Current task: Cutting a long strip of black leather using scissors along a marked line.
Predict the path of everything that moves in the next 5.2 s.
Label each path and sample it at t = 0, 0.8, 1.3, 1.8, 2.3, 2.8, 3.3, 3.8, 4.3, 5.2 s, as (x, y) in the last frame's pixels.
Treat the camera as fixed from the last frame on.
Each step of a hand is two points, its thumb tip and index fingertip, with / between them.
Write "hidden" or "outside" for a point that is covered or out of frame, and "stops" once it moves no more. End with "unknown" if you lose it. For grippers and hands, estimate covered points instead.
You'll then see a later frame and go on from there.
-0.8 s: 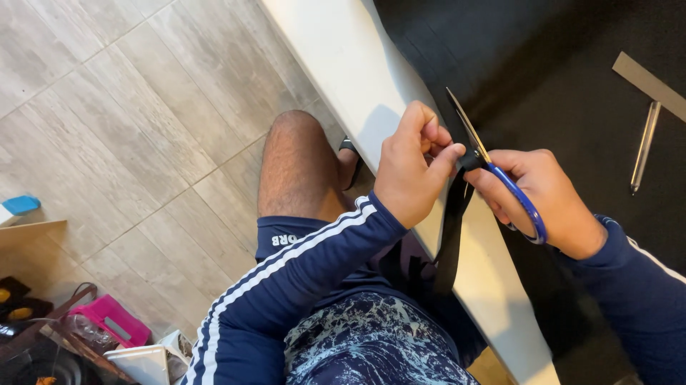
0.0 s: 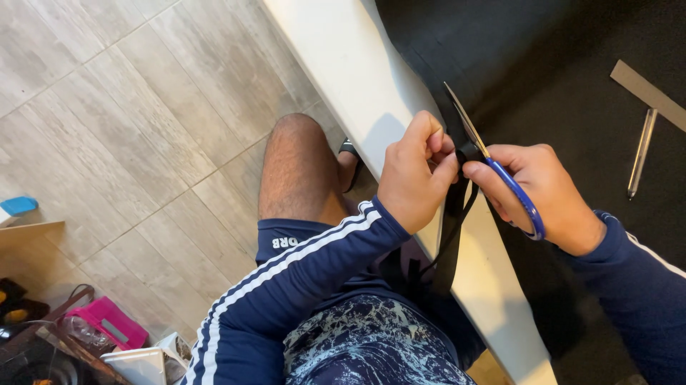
blue-handled scissors: (488, 160) (486, 157) (514, 261) (594, 351) (556, 349) (539, 321) (518, 209) (509, 154) (513, 155) (501, 138)
wide black leather strip: (449, 237) (449, 237) (449, 237) (449, 237) (449, 237) (434, 220) (441, 200) (477, 179) (487, 151) (479, 158)
narrow black leather strip: (468, 203) (473, 212) (426, 179) (429, 193) stops
left hand: (446, 161)/(431, 153) (442, 167)/(430, 161) (418, 149)/(400, 151) (425, 222)/(422, 217) (426, 124)/(471, 98) (440, 95)/(432, 109) (442, 143)/(433, 135) (484, 156)/(484, 164) (467, 91)/(467, 114) (468, 103)/(442, 135)
right hand: (468, 167)/(494, 200) (464, 159)/(494, 192) (500, 281)/(489, 259) outside/(548, 311) outside/(519, 315) (544, 357)/(501, 294) (518, 219)/(483, 216) (507, 164)/(500, 185) (514, 170)/(481, 173) (516, 147)/(508, 184)

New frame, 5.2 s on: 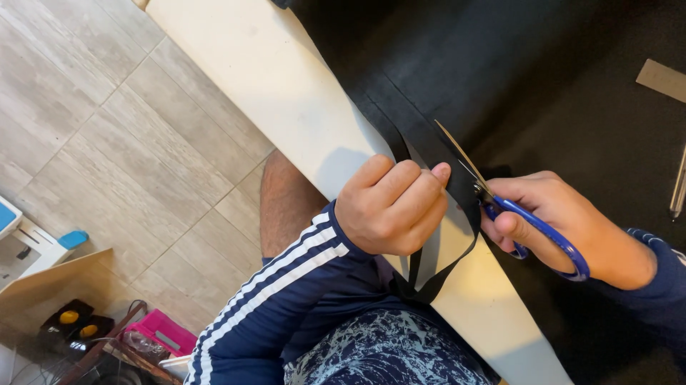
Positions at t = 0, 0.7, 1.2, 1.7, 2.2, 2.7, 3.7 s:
blue-handled scissors: (491, 197) (485, 196) (492, 198) (493, 200) (492, 195) (489, 187) (486, 178)
left hand: (442, 172)/(421, 201) (444, 165)/(417, 203) (448, 171)/(425, 202) (448, 172)/(427, 202) (430, 147)/(417, 184) (434, 154)/(421, 187) (436, 161)/(424, 192)
right hand: (502, 222)/(507, 241) (483, 223)/(499, 230) (484, 224)/(509, 237) (477, 221)/(509, 234) (481, 215)/(513, 236) (473, 205)/(505, 232) (463, 192)/(499, 215)

